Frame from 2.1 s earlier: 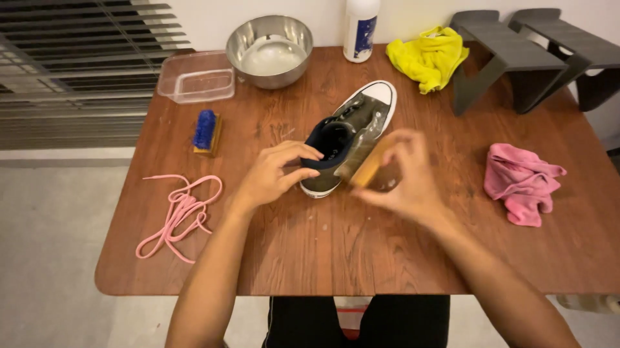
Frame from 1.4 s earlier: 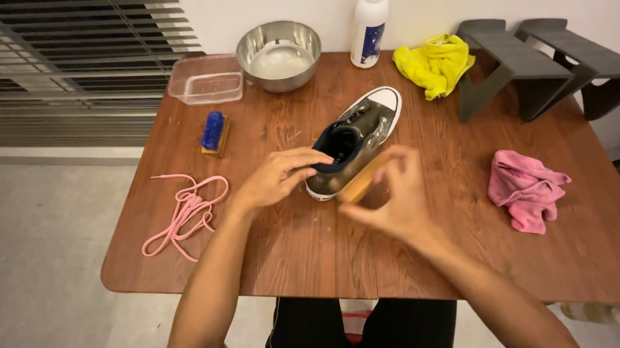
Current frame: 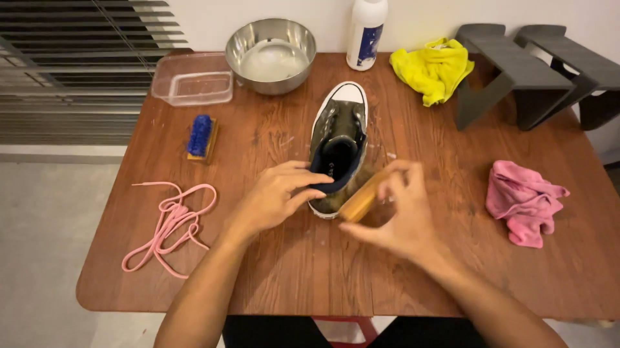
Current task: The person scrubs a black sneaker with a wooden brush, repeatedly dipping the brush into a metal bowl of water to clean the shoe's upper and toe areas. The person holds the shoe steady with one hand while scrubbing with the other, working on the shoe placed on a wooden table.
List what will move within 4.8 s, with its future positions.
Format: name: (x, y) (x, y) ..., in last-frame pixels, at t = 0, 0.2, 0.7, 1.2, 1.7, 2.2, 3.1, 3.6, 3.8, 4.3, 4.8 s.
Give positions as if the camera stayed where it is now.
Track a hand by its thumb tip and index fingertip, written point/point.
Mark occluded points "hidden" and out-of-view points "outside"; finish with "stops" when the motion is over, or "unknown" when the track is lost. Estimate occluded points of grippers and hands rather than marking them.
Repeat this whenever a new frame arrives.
black high-top sneaker: (339, 149) (338, 149) (336, 149) (339, 149) (338, 150) (338, 149) (338, 165) (338, 165) (336, 165) (341, 169) (350, 154)
wooden brush with brown bristles: (361, 196) (375, 178) (367, 185) (354, 202) (374, 176) (374, 177) (385, 165) (337, 211) (384, 164) (397, 158) (387, 174)
left hand: (322, 194)/(329, 181) (320, 193)/(327, 181) (319, 192)/(324, 179) (319, 192)/(327, 180) (318, 192)/(328, 179) (321, 192)/(331, 177) (321, 202)/(317, 179) (321, 197)/(315, 186) (321, 206)/(313, 190) (307, 212)/(325, 193) (330, 200)/(337, 188)
right hand: (345, 227)/(386, 198) (363, 203)/(401, 182) (351, 217)/(387, 194) (345, 237)/(374, 201) (358, 205)/(397, 183) (357, 205)/(397, 182) (371, 194)/(405, 176) (328, 247)/(358, 216) (370, 190)/(404, 175) (380, 187)/(424, 181) (375, 209)/(419, 192)

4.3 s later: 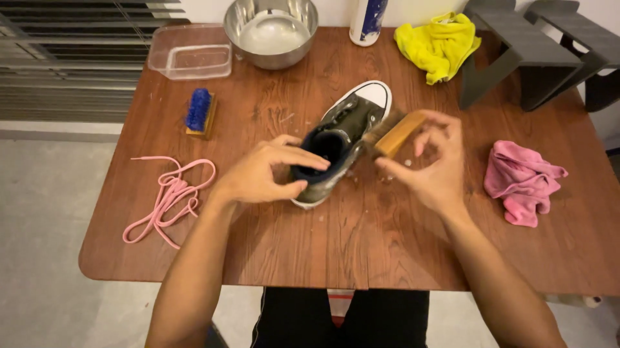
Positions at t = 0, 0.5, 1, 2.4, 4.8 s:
black high-top sneaker: (341, 143) (347, 128) (348, 128) (343, 149) (336, 152)
wooden brush with brown bristles: (397, 133) (387, 149) (347, 198) (388, 149) (402, 140)
left hand: (306, 185)/(324, 167) (329, 174)/(336, 162) (332, 172)/(337, 158) (319, 181)/(319, 163) unknown
right hand: (380, 162)/(423, 157) (374, 184)/(419, 167) (341, 237)/(378, 202) (370, 178)/(406, 165) (391, 162)/(420, 151)

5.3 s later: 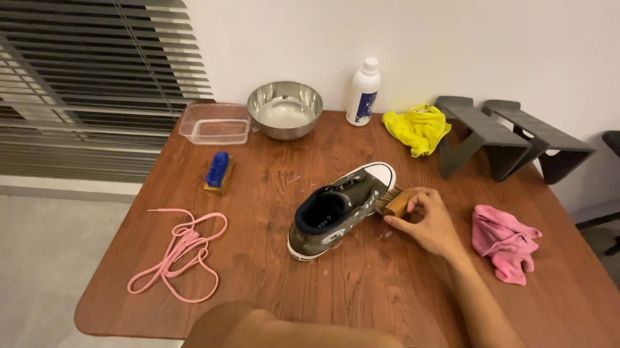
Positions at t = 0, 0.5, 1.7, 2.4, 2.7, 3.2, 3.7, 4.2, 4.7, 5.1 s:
black high-top sneaker: (340, 211) (340, 211) (350, 189) (352, 188) (351, 189) (350, 189) (349, 188) (350, 189) (350, 188) (344, 189)
wooden brush with brown bristles: (394, 203) (393, 203) (401, 180) (387, 190) (388, 190) (389, 188) (395, 183) (392, 185) (375, 199) (399, 185)
right hand: (387, 220)/(412, 213) (387, 220)/(409, 214) (381, 203)/(407, 193) (376, 213)/(397, 200) (377, 214)/(397, 201) (379, 211)/(400, 198) (381, 204)/(412, 196) (379, 204)/(410, 198) (363, 224)/(397, 211) (387, 207)/(420, 203)

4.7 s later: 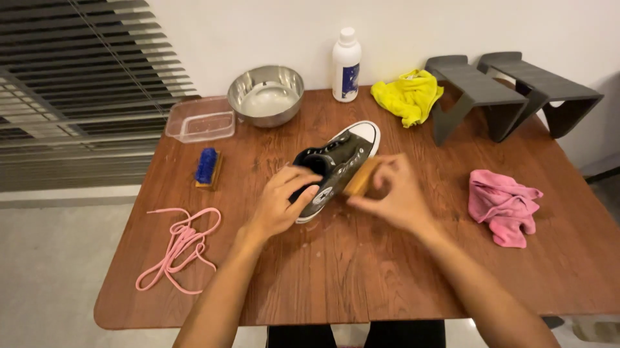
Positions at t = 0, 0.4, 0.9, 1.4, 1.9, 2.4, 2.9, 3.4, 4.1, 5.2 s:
black high-top sneaker: (335, 169) (329, 171) (328, 173) (334, 176) (339, 168) (345, 157) (344, 158) (343, 157) (321, 184) (327, 185)
wooden brush with brown bristles: (360, 178) (384, 161) (384, 161) (380, 164) (391, 193) (406, 169) (394, 189) (403, 177) (414, 164) (411, 165)
left hand: (316, 186)/(321, 179) (299, 198)/(298, 170) (296, 198)/(297, 180) (315, 207)/(313, 194) (354, 197)/(339, 193) (375, 185)/(366, 180) (368, 188)/(365, 184) (352, 183)/(350, 169) (372, 197)/(365, 185) (335, 194)/(332, 186)
right hand: (350, 204)/(384, 188) (374, 184)/(408, 177) (376, 182)/(406, 176) (371, 186)/(402, 178) (400, 212)/(417, 188) (404, 192)/(427, 165) (394, 221)/(414, 183) (399, 208)/(422, 170) (412, 189)/(436, 159) (415, 158)/(404, 151)

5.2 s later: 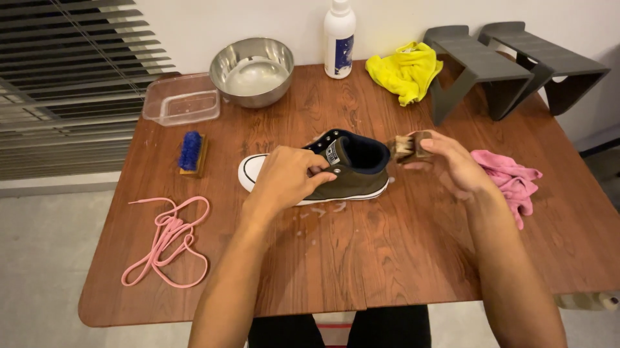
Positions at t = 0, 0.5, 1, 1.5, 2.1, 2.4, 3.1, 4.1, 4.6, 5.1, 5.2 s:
black high-top sneaker: (322, 171) (321, 167) (322, 168) (325, 167) (321, 168) (320, 168) (318, 169) (307, 176) (315, 170) stops
wooden brush with brown bristles: (411, 148) (406, 144) (401, 144) (403, 137) (387, 155) (382, 154) (398, 141) (402, 149) (402, 151) (391, 153) (391, 152)
left hand: (330, 180)/(327, 172) (340, 166)/(335, 162) (340, 166)/(337, 162) (342, 166)/(338, 160) (340, 167)/(337, 161) (341, 167)/(337, 159) (339, 167)/(336, 161) (380, 136)/(386, 112) (376, 130)/(376, 111) (378, 131)/(372, 112) (379, 136)/(375, 99)
right hand: (415, 140)/(403, 133) (398, 164)/(421, 129) (390, 166)/(422, 136) (393, 163)/(423, 132) (386, 186)/(397, 135) (376, 189)/(401, 122) (381, 164)/(424, 121) (394, 177)/(425, 136) (391, 179)/(422, 133) (383, 182)/(407, 134) (383, 182)/(406, 134)

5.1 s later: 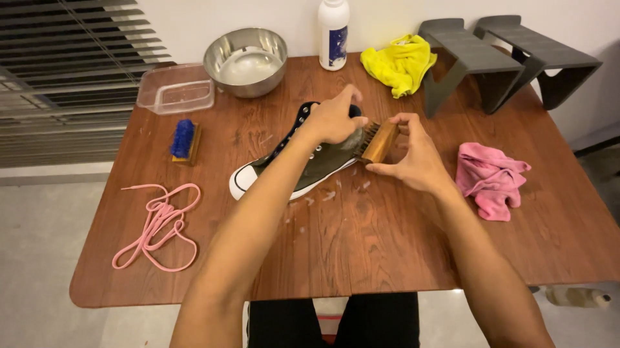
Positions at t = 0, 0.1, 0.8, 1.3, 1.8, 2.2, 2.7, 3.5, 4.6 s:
black high-top sneaker: (303, 157) (299, 157) (258, 157) (208, 158) (204, 161) (191, 152) (191, 152) (191, 152) (290, 156)
wooden brush with brown bristles: (378, 142) (377, 141) (317, 30) (233, 69) (220, 33) (158, 76) (158, 87) (228, 43) (359, 124)
left hand: (366, 120)/(360, 101) (366, 125)/(363, 88) (243, 169)/(246, 166) (212, 161)/(216, 169) (212, 162)/(211, 175) (185, 156)/(193, 175) (162, 154)/(180, 171) (182, 155)/(189, 175) (286, 155)/(289, 153)
right hand: (370, 171)/(394, 123) (369, 170)/(393, 123) (307, 50)/(335, 2) (224, 71)/(248, 31) (205, 33)/(232, 18) (141, 75)/(165, 32) (145, 83)/(163, 47) (211, 36)/(236, 20) (374, 129)/(380, 116)

